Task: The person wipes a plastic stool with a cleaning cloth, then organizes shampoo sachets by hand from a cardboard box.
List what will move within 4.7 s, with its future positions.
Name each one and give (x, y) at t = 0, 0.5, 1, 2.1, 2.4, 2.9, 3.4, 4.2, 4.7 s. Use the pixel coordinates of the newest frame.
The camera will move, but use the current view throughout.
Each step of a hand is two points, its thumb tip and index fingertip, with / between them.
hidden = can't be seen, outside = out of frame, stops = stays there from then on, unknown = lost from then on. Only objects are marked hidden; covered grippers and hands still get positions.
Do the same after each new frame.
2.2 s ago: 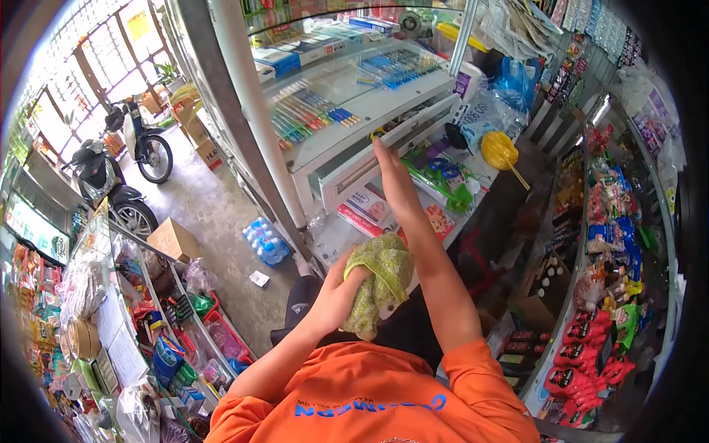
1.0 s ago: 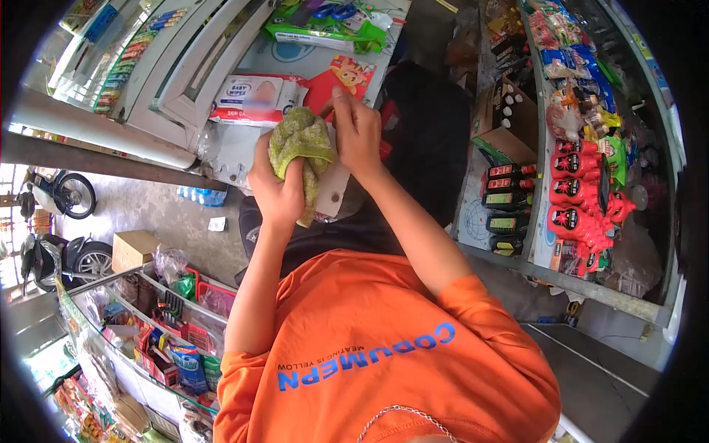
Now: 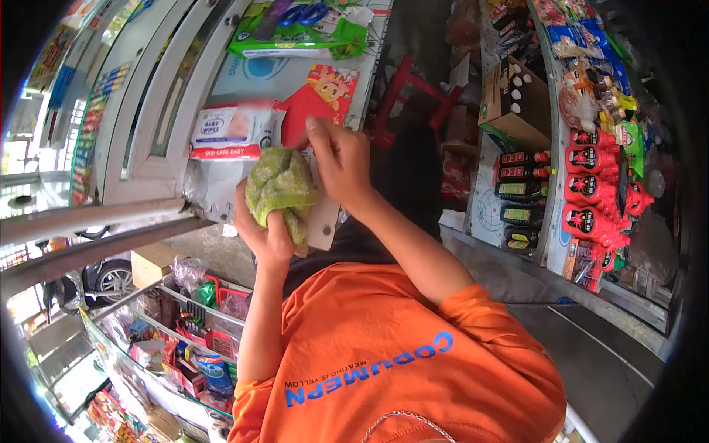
left hand: (274, 201)/(266, 175) (273, 201)/(264, 176) (268, 203)/(255, 178) (265, 200)/(249, 174) (275, 199)/(263, 173) (272, 201)/(270, 176) (275, 205)/(268, 176) (273, 205)/(268, 180) (276, 206)/(267, 182)
right hand: (312, 121)/(311, 144) (313, 123)/(317, 144) (313, 125)/(315, 142) (311, 131)/(315, 146) (306, 133)/(311, 146) (304, 134)/(308, 146) (305, 130)/(312, 143) (303, 135)/(308, 146) (301, 137)/(305, 144)

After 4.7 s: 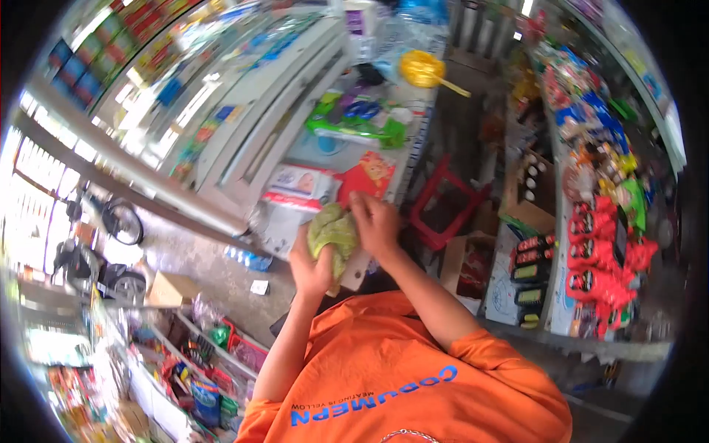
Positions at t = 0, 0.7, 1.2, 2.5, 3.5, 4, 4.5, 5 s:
green cleaning cloth: (331, 235) (332, 230) (334, 231) (329, 225) stops
left hand: (325, 243)/(322, 225) (333, 243)/(318, 219) (333, 242)/(321, 218) (324, 235)/(318, 217) (323, 229)/(303, 224) stops
right hand: (353, 197)/(354, 205) (355, 193)/(356, 204) (350, 193)/(356, 207) (343, 194)/(351, 198) (344, 178)/(357, 187) (341, 183)/(360, 183) (339, 181)/(355, 184) (345, 170)/(359, 174)

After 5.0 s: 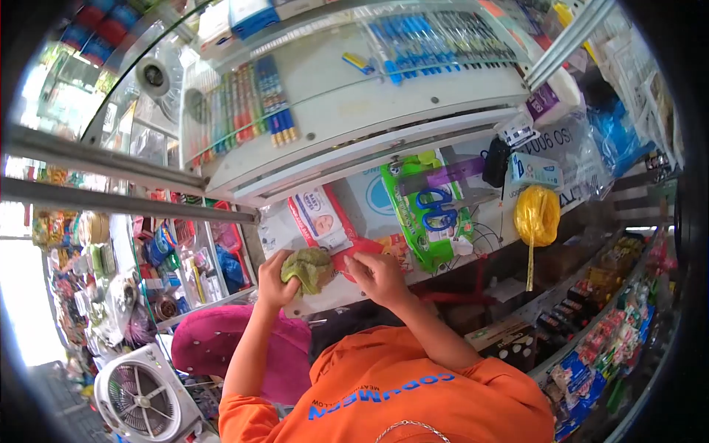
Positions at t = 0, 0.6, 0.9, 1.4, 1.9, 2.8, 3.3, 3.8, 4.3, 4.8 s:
green cleaning cloth: (307, 270) (308, 271) (308, 270) (308, 274) (308, 278) (417, 336) (402, 327) stops
red plastic stool: (460, 290) (460, 290) (460, 290) (460, 290) (460, 290) (460, 290) (477, 282) (474, 282) (465, 282) (487, 271)
left hand: (297, 275)/(295, 256) (297, 277)/(295, 257) (296, 277)/(296, 257) (297, 277)/(300, 262) (298, 280)/(301, 264) (414, 334)/(418, 324) (401, 328)/(399, 320) stops
right hand: (349, 262)/(359, 271) (352, 261)/(361, 271) (348, 262)/(359, 273) (337, 287)/(347, 294) (335, 306)/(340, 313) (442, 310)/(439, 311) (423, 281)/(433, 281) (426, 280)/(428, 282) (419, 288)/(421, 287) (454, 291)/(458, 286)

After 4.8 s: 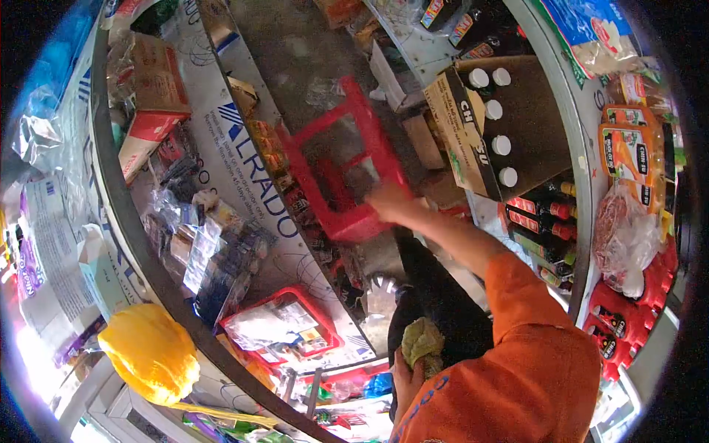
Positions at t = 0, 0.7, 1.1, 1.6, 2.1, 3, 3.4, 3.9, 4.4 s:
green cleaning cloth: (422, 343) (412, 336) (380, 366) (373, 420) outside (230, 403) outside outside outside
red plastic stool: (343, 164) (327, 117) stops
roll of yellow plastic twine: (151, 352) (151, 352) (151, 352) (151, 352) (151, 352) (147, 351) (146, 433) outside outside
left hand: (418, 358)/(408, 345) (409, 351)/(397, 334) (381, 380)/(361, 361) outside/(361, 439) outside (180, 415)/(154, 392) outside outside outside
right hand: (381, 213)/(374, 202) (394, 233)/(395, 212) (406, 308)/(406, 287) (375, 410)/(377, 364) outside (223, 397)/(127, 352) outside outside outside

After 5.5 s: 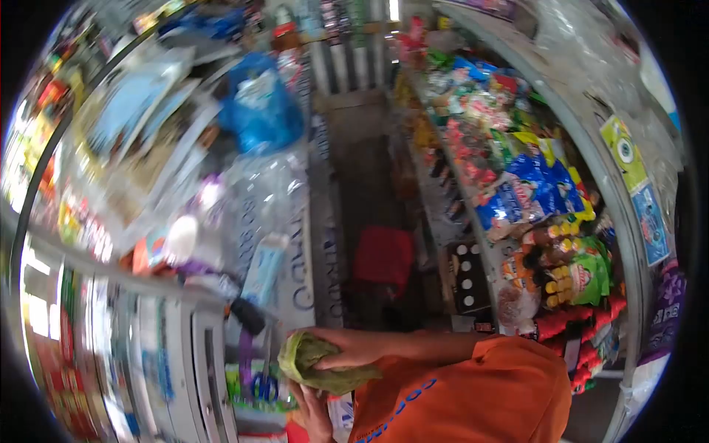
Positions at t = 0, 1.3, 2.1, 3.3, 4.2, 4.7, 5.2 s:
green cleaning cloth: (316, 361) (323, 364) (323, 368) (398, 153) (329, 92) (318, 83) (331, 45)
left hand: (299, 386)/(284, 368) (301, 365)/(312, 342) (304, 370)/(314, 349) (399, 150)/(397, 152) (330, 89)/(329, 95) (320, 80)/(316, 87) (332, 40)/(330, 45)
right hand: (318, 366)/(295, 334) (352, 389)/(341, 346) (350, 385)/(333, 350) (419, 167)/(414, 151) (346, 92)/(344, 85) (333, 82)/(328, 81) (343, 47)/(338, 47)

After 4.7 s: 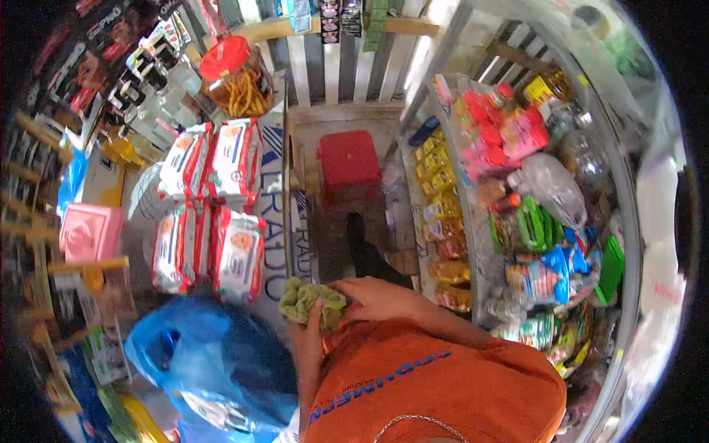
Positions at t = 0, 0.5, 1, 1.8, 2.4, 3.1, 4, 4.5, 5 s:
green cleaning cloth: (311, 302) (335, 120) (315, 57) (255, 47) (231, 40) (158, 66) (82, 146) (74, 153) (61, 173)
left hand: (316, 302)/(304, 292) (341, 111)/(332, 115) (319, 53)/(313, 61) (254, 48)/(255, 60) (231, 37)/(228, 47) (157, 62)/(154, 76) (106, 130)/(111, 134) (93, 134)/(97, 139) (85, 168)/(87, 173)
right hand: (345, 318)/(330, 285) (364, 135)/(351, 118) (330, 63)/(319, 48) (265, 34)/(247, 37) (244, 34)/(226, 39) (164, 65)/(158, 66) (81, 143)/(81, 144) (74, 151)/(74, 152) (60, 171)/(61, 172)

